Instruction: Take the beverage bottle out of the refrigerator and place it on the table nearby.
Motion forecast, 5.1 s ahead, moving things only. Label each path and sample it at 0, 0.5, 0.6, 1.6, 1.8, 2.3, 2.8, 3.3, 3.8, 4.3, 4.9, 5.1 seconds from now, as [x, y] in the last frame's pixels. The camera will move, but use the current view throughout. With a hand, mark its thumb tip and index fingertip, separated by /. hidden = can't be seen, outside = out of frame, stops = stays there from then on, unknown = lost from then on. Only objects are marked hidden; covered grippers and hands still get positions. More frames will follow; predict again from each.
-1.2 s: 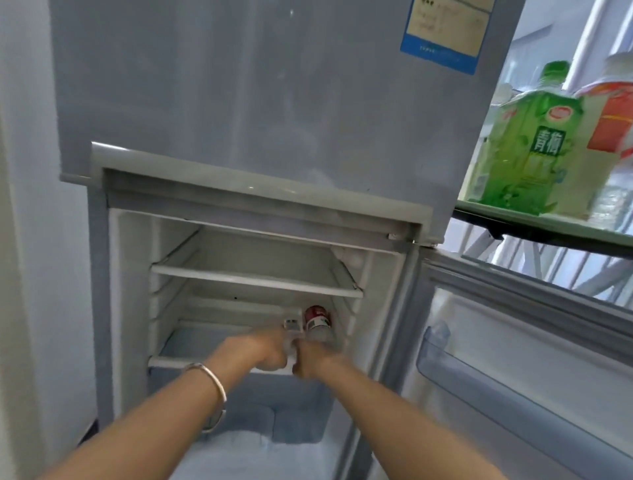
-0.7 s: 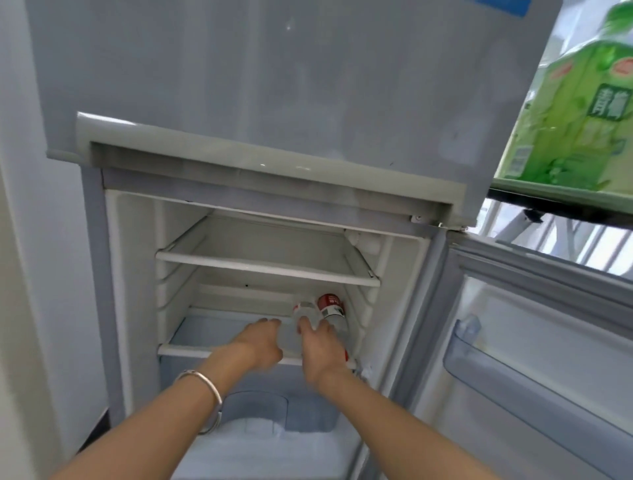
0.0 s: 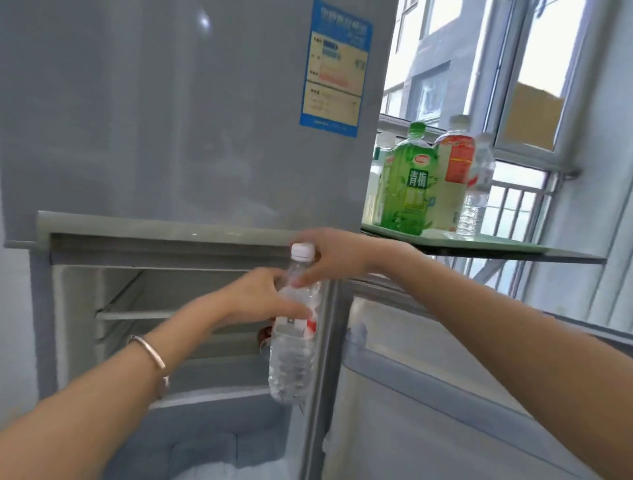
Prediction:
clear water bottle with white cap: [295, 327] [415, 159] [439, 135] [429, 173] stops
water bottle with red cap and red label: [265, 341] [265, 341] [265, 341] [265, 341] [265, 341] [265, 341] [269, 355] [264, 373] [319, 296] [487, 145] [468, 172] [469, 174]
left hand: [313, 316]/[300, 296] [450, 127]/[411, 128] [487, 104]/[423, 93] [400, 217]/[399, 211] [334, 271]/[334, 277] [242, 379]/[240, 356] [237, 381]/[236, 356] [265, 369]/[268, 341] [335, 288]/[331, 259] [502, 133]/[466, 95] [500, 218]/[489, 208] [495, 228]/[482, 209]
right hand: [292, 284]/[294, 258] [428, 216]/[405, 187] [436, 200]/[434, 169] [401, 211]/[402, 206] [339, 260]/[333, 263] [269, 378]/[269, 363] [276, 388]/[266, 364] [260, 347]/[261, 329] [356, 256]/[345, 220] [480, 197]/[472, 163] [456, 207]/[467, 192] [454, 208]/[464, 191]

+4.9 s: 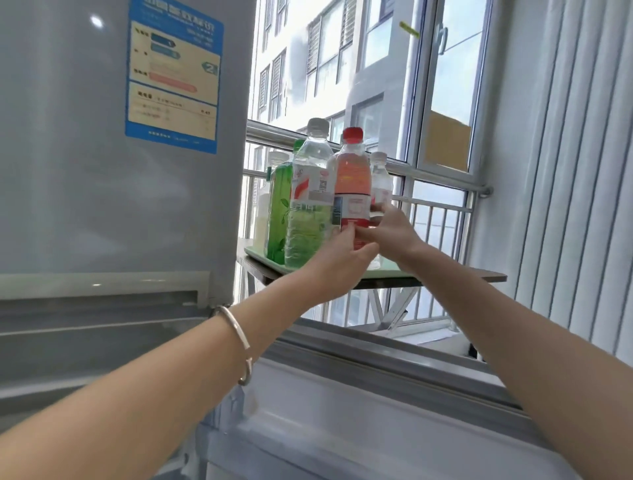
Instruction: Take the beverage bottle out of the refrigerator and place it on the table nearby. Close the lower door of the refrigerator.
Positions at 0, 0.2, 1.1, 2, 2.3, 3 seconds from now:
gray lower refrigerator door: [396, 421] [396, 421] [407, 466] outside outside [108, 479]
left hand: [380, 245]/[375, 233] [376, 257]/[368, 234] [332, 340]/[338, 317] [203, 399]/[236, 370] outside/[69, 379] outside
right hand: [344, 233]/[356, 215] [343, 233]/[353, 214] [339, 349]/[357, 325] [193, 442]/[180, 423] outside/[11, 396] outside/[7, 351]

